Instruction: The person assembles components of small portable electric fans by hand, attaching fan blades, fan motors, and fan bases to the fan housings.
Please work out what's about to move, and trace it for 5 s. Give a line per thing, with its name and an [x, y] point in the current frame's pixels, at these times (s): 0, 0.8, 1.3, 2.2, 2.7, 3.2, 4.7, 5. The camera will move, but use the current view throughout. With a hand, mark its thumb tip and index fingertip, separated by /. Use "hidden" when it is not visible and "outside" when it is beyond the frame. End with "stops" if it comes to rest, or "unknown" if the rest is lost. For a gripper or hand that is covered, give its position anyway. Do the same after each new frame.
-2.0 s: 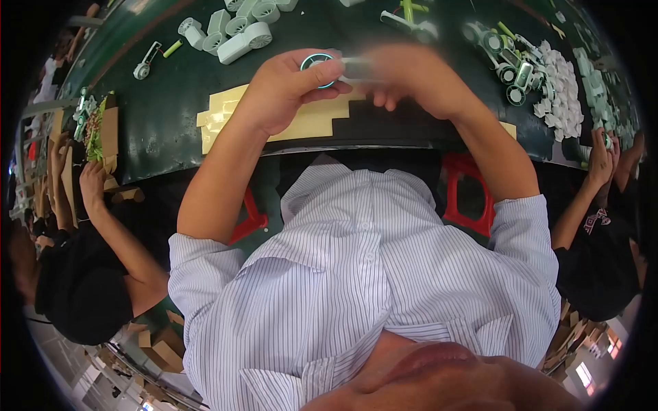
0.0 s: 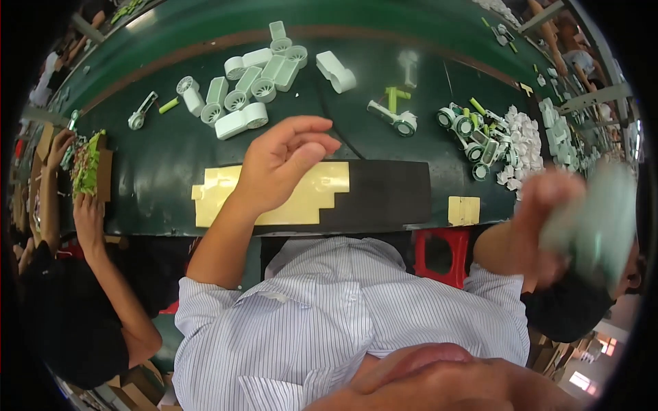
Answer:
assembled mint handheld fan: [594, 226] [501, 67] [447, 25] [447, 25] [447, 25] hidden hidden hidden
mint fan housing: [335, 71] [335, 71] [335, 71] [335, 71] [336, 78] [354, 119] [354, 105] [353, 104]
fan front cover with motor and blades: [394, 117] [394, 117] [394, 117] [411, 154] [419, 173] [402, 192] [350, 177] [344, 180]
green cylindrical battery: [393, 100] [393, 100] [393, 100] [377, 138] [414, 116] [377, 140] hidden [348, 129]
left hand: [318, 144]/[326, 122] [333, 160]/[334, 141] [347, 158]/[341, 126] [389, 145]/[385, 132] [325, 66]/[355, 59] [359, 91]/[347, 105] [363, 137]/[354, 95] [360, 144]/[353, 102]
right hand: [544, 222]/[567, 154] [408, 26]/[400, 9] [416, 77]/[415, 76] [397, 164]/[390, 147] [426, 139]/[418, 137] [397, 162]/[395, 156] [356, 118]/[353, 87] [354, 115]/[351, 93]

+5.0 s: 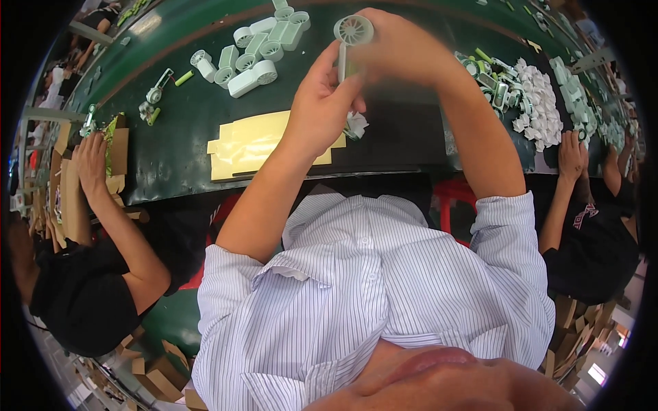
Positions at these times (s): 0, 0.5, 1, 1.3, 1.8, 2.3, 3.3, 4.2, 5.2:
mint fan housing: [352, 44] [344, 48] [351, 47] [304, 59] [326, 105] [333, 103] [329, 118] [330, 112] [329, 118]
fan front cover with motor and blades: [355, 124] [344, 130] [352, 126] [309, 141] [314, 180] [316, 180] [319, 181] stops
green cylindrical battery: [351, 68] [333, 65] [313, 63] [301, 63] [323, 116] [330, 115] hidden [332, 125] hidden
left hand: [361, 78]/[353, 44] [351, 75]/[348, 56] [352, 80]/[351, 77] [303, 88]/[308, 89] [319, 129]/[324, 132] [324, 128]/[326, 133] [328, 129]/[329, 137] stops
right hand: [352, 50]/[350, 36] [344, 59]/[336, 34] [355, 63]/[347, 31] [341, 59]/[336, 12] [362, 145]/[352, 132] [362, 110]/[355, 104] [341, 109]/[334, 104] [341, 108]/[339, 99] [345, 112]/[331, 112]

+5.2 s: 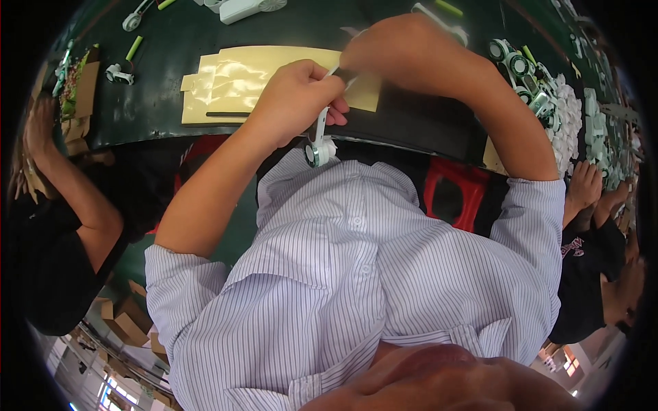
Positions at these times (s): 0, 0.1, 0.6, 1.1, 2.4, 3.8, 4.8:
mint fan housing: [344, 66] [344, 68] [343, 58] [355, 43] [275, 34] [340, 23] [347, 41]
fan front cover with motor and blades: [321, 140] [322, 139] [322, 141] [322, 134] [375, 97] [419, 37] [409, 37]
black foam pad: [347, 76] [347, 75] [343, 70] [348, 58] [347, 62] [364, 41] hidden
left hand: [341, 81]/[334, 89] [341, 80]/[334, 89] [342, 78]/[333, 84] [345, 72]/[337, 74] [319, 91]/[359, 13] [345, 60]/[353, 31] [362, 72]/[359, 55]
right hand: [368, 63]/[351, 59] [366, 67]/[355, 58] [368, 51]/[361, 17] [382, 62]/[382, 43] [404, 93]/[353, 96] [425, 64]/[396, 46] [417, 74]/[408, 62]

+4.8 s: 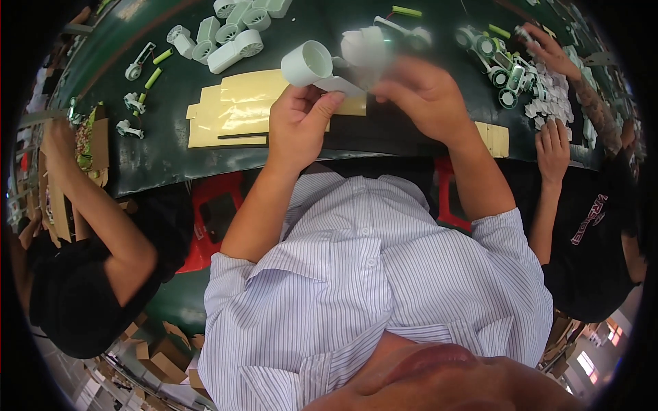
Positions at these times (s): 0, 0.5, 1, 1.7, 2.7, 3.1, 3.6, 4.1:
mint fan housing: [319, 71] [322, 68] [332, 66] [328, 86] [352, 95] [353, 92] [352, 81] [352, 89]
fan front cover with motor and blades: [368, 53] [348, 48] [358, 52] [345, 83] [351, 110] [353, 107] [347, 98] [347, 105]
left hand: [338, 95]/[333, 80] [340, 93]/[336, 77] [350, 92]/[346, 75] [305, 50]/[338, 61] [361, 131]/[345, 73] [362, 126]/[347, 73] [355, 109]/[354, 61] [355, 120]/[349, 70]
right hand: [383, 85]/[374, 77] [372, 87]/[368, 63] [380, 90]/[378, 63] [377, 97]/[369, 69] [392, 114]/[379, 65] [390, 112]/[377, 66] [387, 103]/[381, 56] [385, 108]/[380, 67]

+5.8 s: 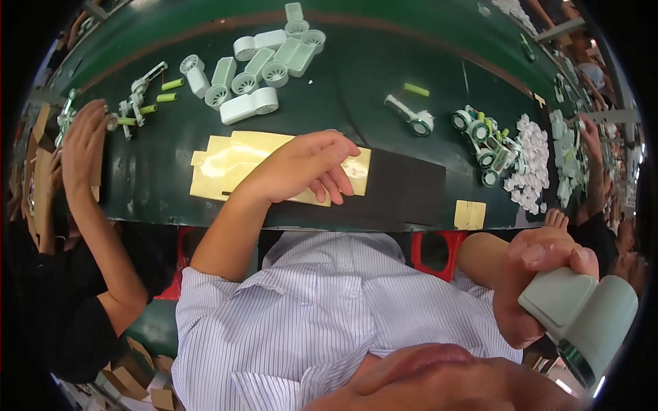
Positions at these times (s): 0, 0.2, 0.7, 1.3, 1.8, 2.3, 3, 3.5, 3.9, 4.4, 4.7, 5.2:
mint fan housing: [582, 313] [591, 288] outside hidden hidden hidden hidden hidden hidden hidden hidden hidden
fan front cover with motor and blades: [563, 347] [584, 327] hidden hidden hidden hidden hidden hidden hidden hidden hidden hidden
mint fan housing: [304, 54] [304, 54] [304, 54] [304, 54] [304, 73] [305, 75] [340, 116] [352, 122] [369, 123] [352, 118] [376, 131] [355, 114]
fan front cover with motor and blades: [411, 115] [411, 115] [411, 115] [411, 115] [393, 102] [410, 106] [409, 179] [406, 186] [403, 191] [401, 196] [395, 207] [380, 196]
green cylindrical battery: [416, 89] [416, 89] [416, 89] [416, 89] [401, 92] [384, 95] [368, 109] [395, 116] [375, 144] [357, 131] [373, 144] [359, 145]
left hand: [342, 140]/[352, 155] [345, 148]/[352, 158] [348, 160]/[359, 162] [329, 129]/[321, 101] [299, 59]/[288, 50] [339, 71]/[326, 71] [379, 114]/[375, 98] [356, 89]/[366, 105] [370, 117]/[376, 118] [364, 137]/[362, 115] [382, 152]/[391, 141] [362, 136]/[361, 119]
right hand: [520, 341]/[588, 244] [524, 340]/[599, 215] [427, 5]/[442, 10] [432, 25]/[441, 23] [390, 101]/[411, 99] [400, 110]/[393, 90] [390, 135]/[380, 128] [410, 146]/[407, 148] [392, 169]/[394, 170] [387, 174]/[380, 151] [392, 138]/[393, 87] [358, 126]/[360, 87]

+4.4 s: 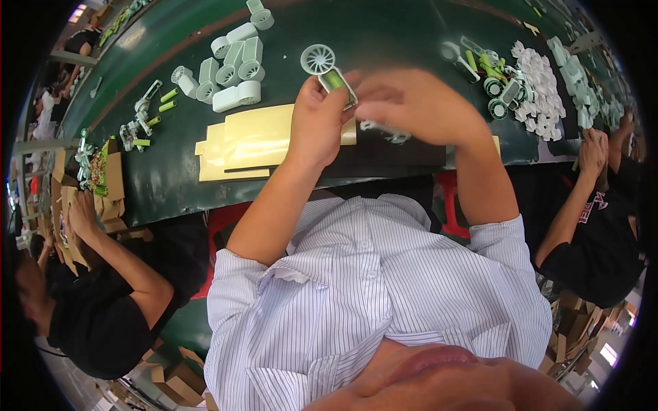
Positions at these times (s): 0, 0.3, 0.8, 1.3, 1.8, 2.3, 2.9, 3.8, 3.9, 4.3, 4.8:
mint fan housing: [326, 72] [343, 73] [328, 68] [320, 74] [231, 112] [300, 111] [307, 123] [312, 127] [311, 127] [313, 123] [314, 106]
fan front cover with motor and blades: [386, 129] [377, 138] [367, 137] [361, 140] [271, 187] [297, 189] [303, 189] [305, 182] [304, 182] [310, 185] [311, 186]
green cylindrical battery: [335, 83] [346, 87] [335, 92] [324, 97] [310, 111] [299, 123] [308, 127] hidden hidden hidden hidden
black foam pad: hidden hidden hidden hidden hidden [346, 141] [334, 135] [314, 127] [312, 127] [318, 124] [315, 121]
left hand: [342, 86]/[338, 68] [356, 92]/[366, 81] [337, 84]/[337, 71] [327, 102]/[328, 76] [244, 145]/[249, 111] [300, 136]/[302, 124] [308, 138]/[302, 126] [309, 130]/[307, 125] [307, 129]/[307, 126] [316, 133]/[307, 127] [310, 134]/[309, 122]
right hand: [370, 113]/[362, 96] [360, 75]/[350, 31] [333, 77]/[328, 44] [326, 86]/[322, 45] [340, 159]/[327, 141] [352, 142]/[347, 129] [325, 115]/[312, 105] [324, 114]/[316, 112] [322, 114]/[316, 112] [324, 111]/[318, 96] [320, 109]/[305, 69]

